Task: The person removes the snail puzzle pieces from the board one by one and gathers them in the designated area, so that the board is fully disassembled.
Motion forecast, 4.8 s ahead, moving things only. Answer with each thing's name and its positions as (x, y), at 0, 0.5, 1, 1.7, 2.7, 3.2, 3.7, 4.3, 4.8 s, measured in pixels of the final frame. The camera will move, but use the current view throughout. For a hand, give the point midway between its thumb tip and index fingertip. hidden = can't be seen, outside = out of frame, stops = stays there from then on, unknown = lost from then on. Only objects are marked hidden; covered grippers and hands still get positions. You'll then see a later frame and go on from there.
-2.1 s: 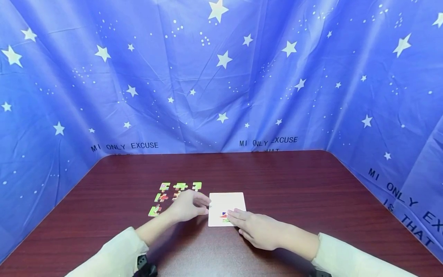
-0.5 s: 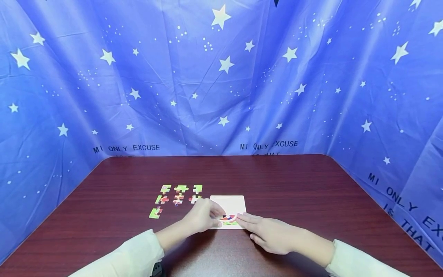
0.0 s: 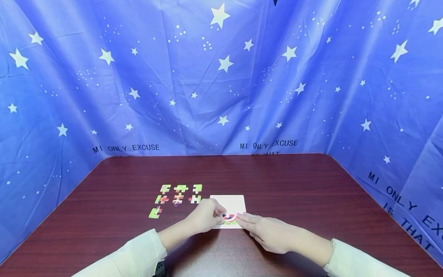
puzzle piece with purple and pink stripes: (228, 219) (228, 219) (229, 218) (216, 214) (177, 213) stops
left hand: (227, 219) (227, 221) (228, 218) (213, 213) (174, 213) (173, 211) stops

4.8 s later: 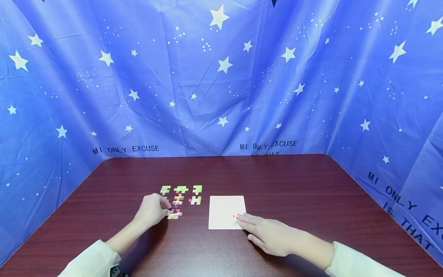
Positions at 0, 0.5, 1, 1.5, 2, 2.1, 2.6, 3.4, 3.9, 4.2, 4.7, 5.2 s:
green and red corner puzzle piece: (238, 220) (238, 220) (238, 220) (238, 220) (238, 220) (238, 220) (238, 220) (238, 220) (238, 221) (237, 220) (238, 220) (225, 214)
left hand: (171, 212) (178, 210) (205, 213) (227, 216) (237, 218) (237, 217) (236, 218) (235, 216) (238, 217) (240, 219) (239, 215) (226, 208)
right hand: (245, 230) (245, 230) (245, 231) (245, 231) (245, 232) (246, 231) (251, 232) (254, 233) stops

